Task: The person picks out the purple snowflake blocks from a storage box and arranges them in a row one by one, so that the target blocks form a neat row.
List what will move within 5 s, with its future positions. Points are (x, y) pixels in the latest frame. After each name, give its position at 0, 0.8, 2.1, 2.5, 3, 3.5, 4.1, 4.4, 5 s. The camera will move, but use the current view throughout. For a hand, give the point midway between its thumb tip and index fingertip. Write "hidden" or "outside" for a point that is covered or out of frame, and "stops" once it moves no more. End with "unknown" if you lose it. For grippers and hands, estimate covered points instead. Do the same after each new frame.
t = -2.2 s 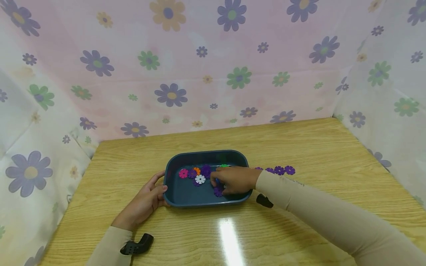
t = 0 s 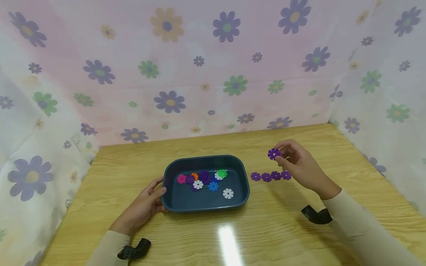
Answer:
purple snowflake block: (274, 154) (293, 156) (295, 171) stops
right hand: (280, 153) (298, 155) (300, 170) (300, 170) (300, 171) (299, 168) (254, 160) (227, 160) (195, 171)

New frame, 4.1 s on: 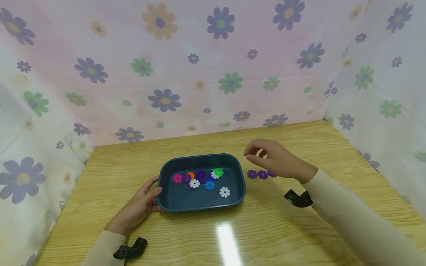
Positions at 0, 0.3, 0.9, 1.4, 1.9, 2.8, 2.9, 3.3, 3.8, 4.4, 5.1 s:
purple snowflake block: (200, 175) (200, 175) (200, 175) (200, 175) (200, 175) (195, 180) (195, 180) (195, 181) (194, 182) (189, 182) (201, 168)
right hand: (250, 158) (223, 158) (191, 170) (198, 176) (200, 179) (197, 181) (197, 180) (200, 182) (198, 184) (197, 185) (208, 171)

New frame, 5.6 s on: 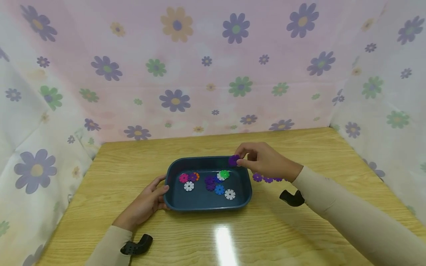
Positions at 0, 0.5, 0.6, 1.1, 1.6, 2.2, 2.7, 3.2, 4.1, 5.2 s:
purple snowflake block: (234, 160) (259, 156) (265, 155) (287, 159) (304, 163) (307, 169) (305, 171) (304, 171) hidden (304, 172)
right hand: (240, 162) (265, 158) (270, 157) (292, 159) (308, 162) (311, 169) (310, 170) (309, 170) (240, 155) (195, 184)

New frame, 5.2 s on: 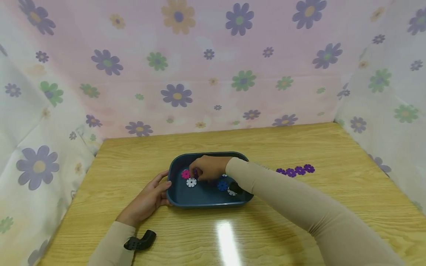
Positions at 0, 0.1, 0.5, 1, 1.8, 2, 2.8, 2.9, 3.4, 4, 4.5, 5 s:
purple snowflake block: hidden hidden hidden hidden hidden hidden (189, 188) (189, 188) (189, 188) (194, 188) (197, 187) (197, 178)
white snowflake block: (192, 183) (192, 183) (192, 183) (192, 183) (192, 188) (195, 186) (194, 183) (193, 184) (192, 183) (195, 182) (198, 180) (204, 186)
right hand: (198, 181) (197, 181) (196, 183) (196, 188) (198, 189) (199, 188) (198, 187) (198, 187) (197, 187) (196, 189) (201, 189) (200, 180)

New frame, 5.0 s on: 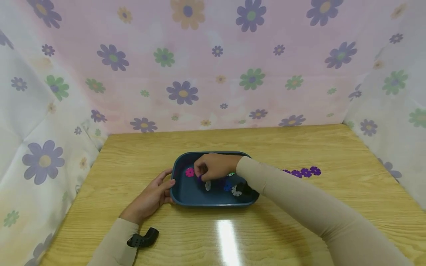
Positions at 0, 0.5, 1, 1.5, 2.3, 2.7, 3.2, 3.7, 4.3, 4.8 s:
purple snowflake block: (201, 177) (222, 160) (282, 147) (316, 153) (328, 168) stops
right hand: (204, 180) (225, 161) (286, 147) (322, 151) (333, 167) (332, 168) (331, 168) (309, 149) (235, 146) (199, 162)

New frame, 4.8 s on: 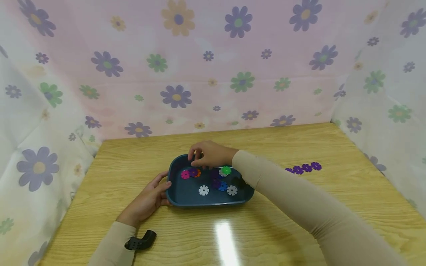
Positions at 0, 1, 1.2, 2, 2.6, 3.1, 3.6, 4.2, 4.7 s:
purple snowflake block: (193, 172) (193, 172) (193, 172) (194, 176) (194, 177) (194, 174) (226, 145) (283, 145) (315, 152)
right hand: (194, 163) (195, 173) (196, 173) (197, 177) (198, 177) (199, 172) (232, 144) (289, 144) (321, 151)

